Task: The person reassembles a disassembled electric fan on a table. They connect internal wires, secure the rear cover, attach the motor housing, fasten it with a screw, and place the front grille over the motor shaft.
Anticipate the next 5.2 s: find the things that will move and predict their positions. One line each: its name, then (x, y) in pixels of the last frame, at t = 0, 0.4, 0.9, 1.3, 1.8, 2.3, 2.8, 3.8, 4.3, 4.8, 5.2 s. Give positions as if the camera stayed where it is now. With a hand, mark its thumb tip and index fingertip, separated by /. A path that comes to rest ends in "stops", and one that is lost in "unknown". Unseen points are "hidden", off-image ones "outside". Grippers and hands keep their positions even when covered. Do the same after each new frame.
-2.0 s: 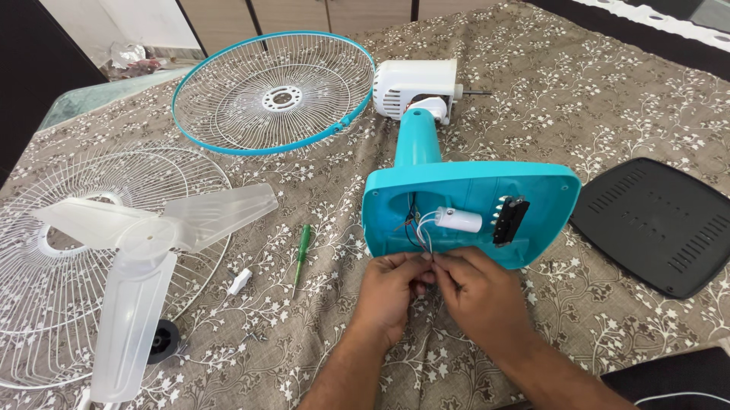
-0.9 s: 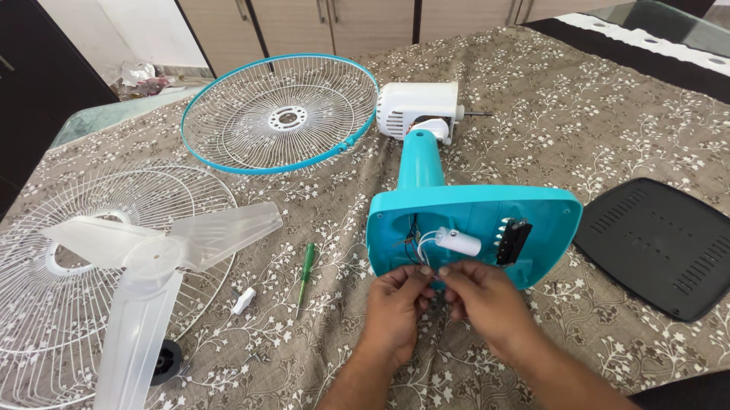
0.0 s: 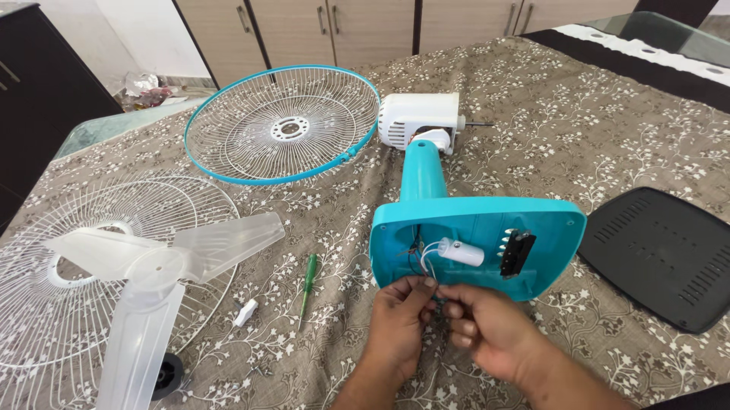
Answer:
right hand: (449, 288)/(445, 294) (444, 303)/(448, 291) (447, 296)/(441, 296) (443, 302)/(447, 290) (442, 292)/(441, 295) (443, 299)/(451, 297) (446, 301)/(455, 285) (439, 296)/(447, 289) (441, 287)/(439, 293) (444, 291)/(443, 294) (441, 296)/(445, 291)

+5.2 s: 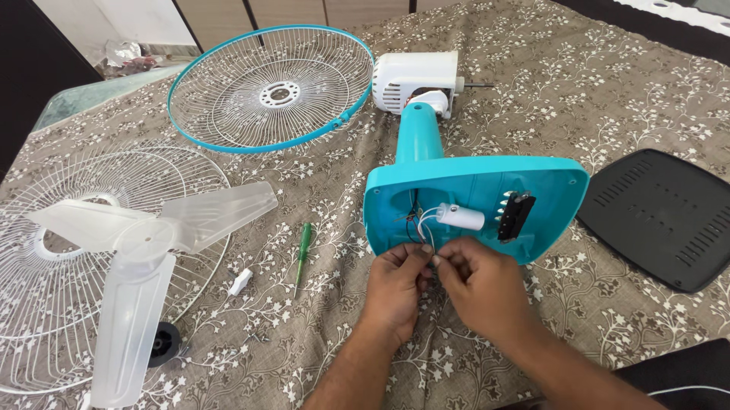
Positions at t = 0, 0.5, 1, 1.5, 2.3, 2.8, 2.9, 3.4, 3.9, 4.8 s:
black base cover plate: (660, 219) (660, 219) (660, 219) (660, 219) (660, 219) (660, 219) (660, 219) (660, 219) (663, 215) (715, 142)
bunch of thin fan wires: (425, 236) (427, 236) (403, 230) stops
left hand: (427, 250)/(431, 255) (429, 249)/(434, 256) (407, 280)/(404, 279) (240, 357)/(232, 340) outside (131, 399)/(77, 398) (118, 389)/(70, 400) (299, 344)/(284, 327) (313, 334)/(307, 324) (379, 337)/(371, 316)
right hand: (439, 264)/(443, 259) (442, 252)/(444, 260) (406, 275)/(416, 287) (333, 341)/(342, 314) (303, 355)/(303, 313) (323, 350)/(324, 316) (345, 333)/(351, 316) (586, 248)/(630, 216) (602, 253)/(605, 255) outside

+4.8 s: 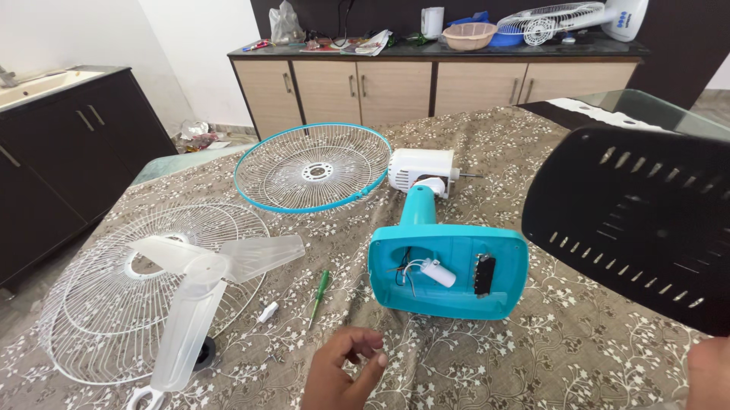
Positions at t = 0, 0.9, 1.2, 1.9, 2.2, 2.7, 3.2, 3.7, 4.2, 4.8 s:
black base cover plate: (644, 225) (437, 303) (442, 277) (433, 272) (439, 276) (445, 275) (445, 278) (446, 274) stops
left hand: (381, 358)/(377, 341) (365, 313)/(357, 295) (374, 288)/(361, 283) (363, 287)/(361, 282) (368, 286)/(365, 286) (372, 285)/(366, 286) (375, 284)/(369, 274) (397, 243)/(384, 231) (404, 243)/(378, 246) (411, 266)/(383, 246)
right hand: (703, 296)/(688, 296) (499, 315)/(512, 308) (503, 286)/(526, 282) (503, 278)/(514, 268) (512, 282)/(522, 278) (520, 280)/(528, 277) (507, 253)/(512, 232) (499, 242)/(506, 231) (498, 237)/(514, 246) (489, 263)/(516, 242)

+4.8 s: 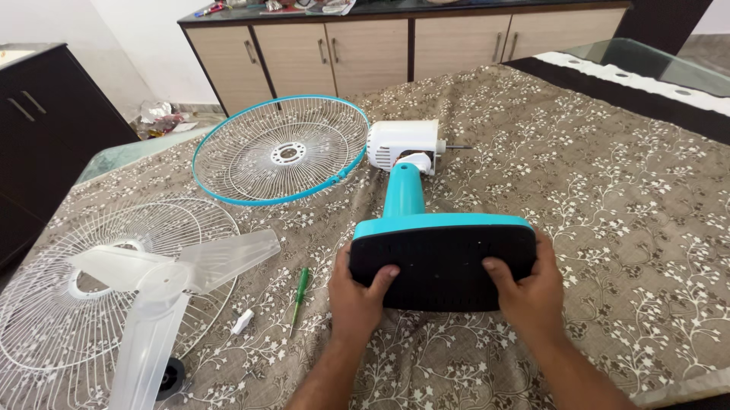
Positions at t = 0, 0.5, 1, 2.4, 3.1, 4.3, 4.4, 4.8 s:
teal fan stand with white motor: (419, 216) (419, 214) (417, 219) (417, 218) (420, 216) (418, 209) (417, 193) (427, 159)
black base cover plate: (441, 268) (441, 268) (441, 274) (441, 273) (441, 271) (440, 261) (444, 248) (464, 226)
left hand: (399, 267)/(366, 244) (404, 305)/(372, 262) (403, 308)/(370, 267) (386, 252)/(369, 212) (389, 275)/(377, 248) (393, 300)/(370, 267) (394, 289)/(375, 262) (408, 269)/(405, 258)
right hand: (487, 258)/(517, 230) (467, 306)/(502, 271) (466, 308)/(503, 274) (494, 241)/(508, 213) (493, 272)/(501, 250) (480, 300)/(496, 275) (485, 290)/(494, 269) (458, 271)/(459, 258)

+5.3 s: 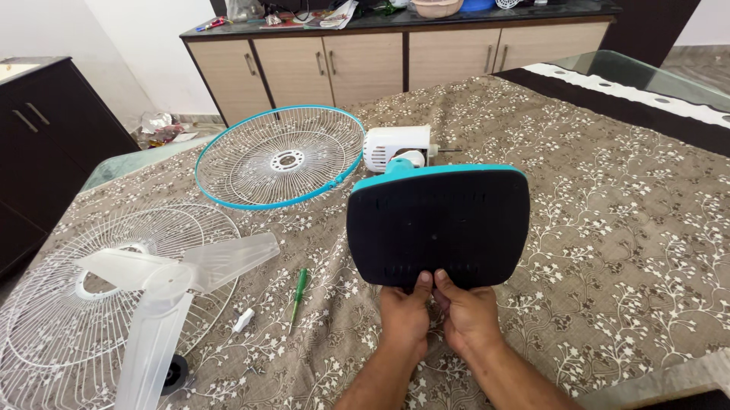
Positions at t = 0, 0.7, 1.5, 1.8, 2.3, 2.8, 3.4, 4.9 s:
teal fan stand with white motor: (411, 172) (410, 181) (414, 213) (415, 214) (411, 211) (411, 214) (410, 213) (504, 200)
black base cover plate: (438, 229) (431, 238) (437, 261) (437, 260) (436, 258) (433, 262) (436, 259) (564, 234)
left hand: (429, 274)/(424, 269) (386, 277)/(383, 270) (382, 280)/(372, 258) (380, 264)/(373, 242) (379, 249)/(366, 227) (401, 238)/(379, 214) (387, 249)/(368, 220) (537, 293)/(547, 269)
right hand: (440, 274)/(445, 265) (475, 275)/(477, 263) (484, 277)/(488, 254) (488, 268)/(490, 248) (487, 243)/(491, 225) (456, 230)/(473, 208) (465, 234)/(492, 204) (515, 234)/(579, 197)

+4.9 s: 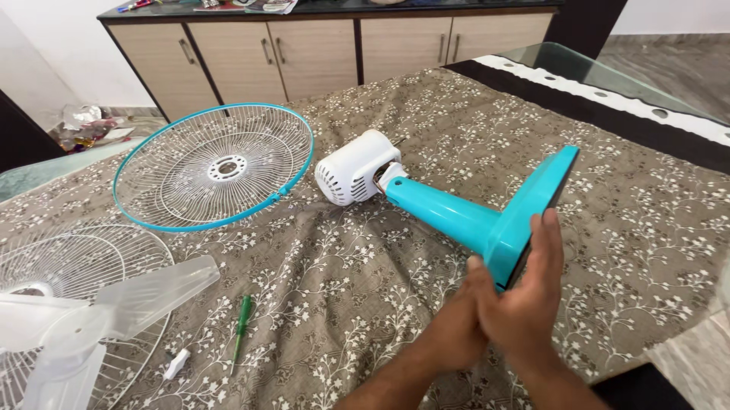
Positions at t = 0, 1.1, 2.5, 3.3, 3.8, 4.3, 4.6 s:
teal fan stand with white motor: (462, 216) (474, 222) (445, 214) (450, 226) stops
left hand: (499, 314)/(509, 288) (300, 295)/(304, 279) (317, 279)/(271, 235) (318, 303)/(269, 250) (272, 297)/(283, 290) (282, 296)/(284, 293) (272, 284)/(279, 296)
right hand: (474, 257)/(539, 217) (460, 207)/(449, 204) (447, 227)/(424, 198) (416, 258)/(436, 212) (410, 266)/(398, 210) (406, 262)/(390, 209) (406, 261)/(390, 208)

